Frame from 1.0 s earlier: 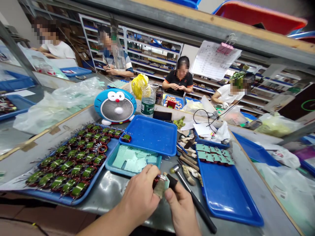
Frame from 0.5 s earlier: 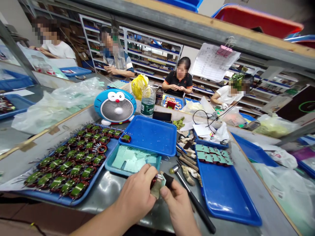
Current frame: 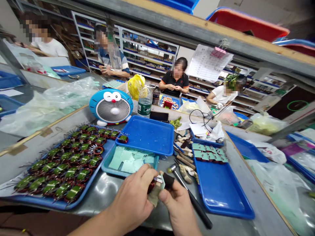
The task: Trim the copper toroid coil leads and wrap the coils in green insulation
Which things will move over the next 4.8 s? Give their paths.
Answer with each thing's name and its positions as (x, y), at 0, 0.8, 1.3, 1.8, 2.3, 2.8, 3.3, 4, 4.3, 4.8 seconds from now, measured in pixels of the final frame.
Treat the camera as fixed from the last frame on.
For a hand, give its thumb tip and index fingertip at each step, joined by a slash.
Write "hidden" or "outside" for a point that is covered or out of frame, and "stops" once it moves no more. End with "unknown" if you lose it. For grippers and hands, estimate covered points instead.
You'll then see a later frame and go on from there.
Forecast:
copper toroid coil with pale green board: (156, 184) (159, 202) (157, 210) (136, 205) (147, 198) (151, 197) (150, 200) (147, 196) (146, 203) (147, 214)
left hand: (156, 187)/(159, 180) (157, 215)/(164, 208) (151, 216)/(158, 202) (136, 178)/(137, 191) (145, 212)/(152, 188) (153, 216)/(163, 202) (153, 218)/(163, 202) (151, 187)/(153, 191) (154, 195)/(149, 208) (154, 206)/(149, 220)
right hand: (160, 193)/(157, 176) (162, 218)/(163, 189) (157, 222)/(159, 195) (147, 213)/(150, 186) (156, 211)/(155, 181) (158, 216)/(161, 184) (162, 219)/(159, 183) (152, 215)/(154, 187) (147, 224)/(152, 191) (151, 233)/(156, 196)

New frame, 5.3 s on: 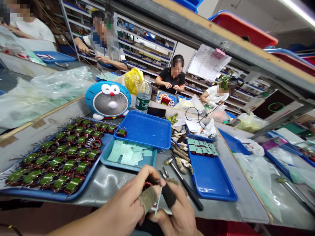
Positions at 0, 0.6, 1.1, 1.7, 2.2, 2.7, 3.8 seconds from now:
copper toroid coil with pale green board: (152, 195) (154, 182) (143, 184) (144, 187) (151, 182) (145, 182) (149, 187)
left hand: (161, 185)/(159, 189) (161, 184)/(160, 182) (147, 175)/(145, 178) (146, 174)/(148, 178) (147, 197)/(158, 189) (144, 174)/(149, 174) (153, 179)/(153, 190)
right hand: (157, 210)/(155, 186) (163, 191)/(160, 173) (146, 203)/(146, 176) (144, 206)/(147, 175) (160, 197)/(153, 174) (154, 194)/(151, 174) (149, 206)/(149, 182)

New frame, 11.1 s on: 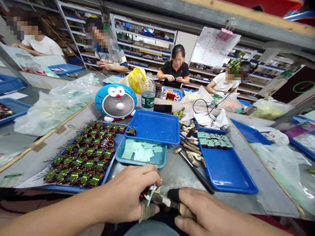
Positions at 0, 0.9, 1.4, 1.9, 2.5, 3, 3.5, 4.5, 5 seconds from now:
copper toroid coil with pale green board: (148, 193) (156, 180) (163, 186) (162, 185) (159, 177) (155, 182) (160, 191) (157, 169) (159, 168)
pliers with taped handles: (170, 203) (175, 192) (182, 190) (182, 196) (182, 185) (176, 193) (183, 197) (178, 169) (179, 166)
left hand: (152, 208)/(156, 194) (168, 191)/(165, 178) (173, 195)/(171, 186) (178, 194)/(172, 189) (172, 182)/(167, 175) (164, 187)/(162, 180) (170, 202)/(169, 194) (150, 156)/(161, 160) (148, 159)/(156, 149)
right hand: (182, 226)/(182, 219) (179, 208)/(176, 201) (200, 198)/(196, 200) (193, 207)/(192, 207) (190, 199)/(193, 201) (180, 208)/(174, 200) (199, 204)/(195, 203) (172, 174)/(170, 167) (171, 172)/(171, 158)

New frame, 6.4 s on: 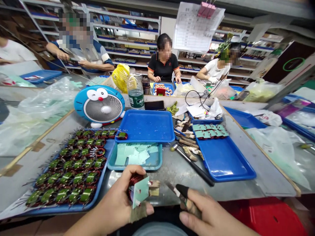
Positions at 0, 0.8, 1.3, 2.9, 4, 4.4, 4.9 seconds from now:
copper toroid coil with pale green board: (138, 189) (142, 211) outside (116, 201) (136, 225) outside outside
pliers with taped handles: (183, 199) (177, 203) (179, 218) (210, 179) (178, 209) (178, 213) outside
left hand: (151, 209)/(144, 176) (155, 223)/(153, 205) (152, 231)/(151, 233) (117, 198)/(116, 200) (144, 221)/(147, 223) (146, 223)/(148, 232) (148, 234)/outside
right hand: (181, 219)/(180, 211) (187, 224)/(189, 220) outside (214, 195)/(222, 204) (189, 229)/(193, 223) outside/(193, 228) outside

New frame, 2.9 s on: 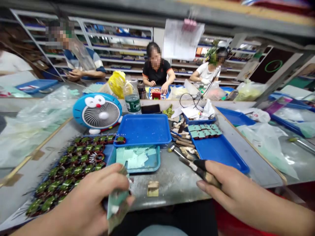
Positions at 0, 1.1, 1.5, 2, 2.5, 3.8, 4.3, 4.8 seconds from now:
copper toroid coil with pale green board: (117, 199) (137, 218) (139, 231) outside hidden (131, 173) (122, 171) (134, 171)
pliers with taped handles: (201, 172) (173, 199) (173, 204) (181, 221) (204, 170) (215, 216) stops
left hand: (118, 196)/(117, 197) (144, 215)/(147, 215) (146, 217)/(147, 224) (147, 224)/outside unknown
right hand: (206, 187)/(214, 195) (184, 218)/(188, 213) (189, 226)/(189, 218) outside (199, 182)/(209, 187) unknown

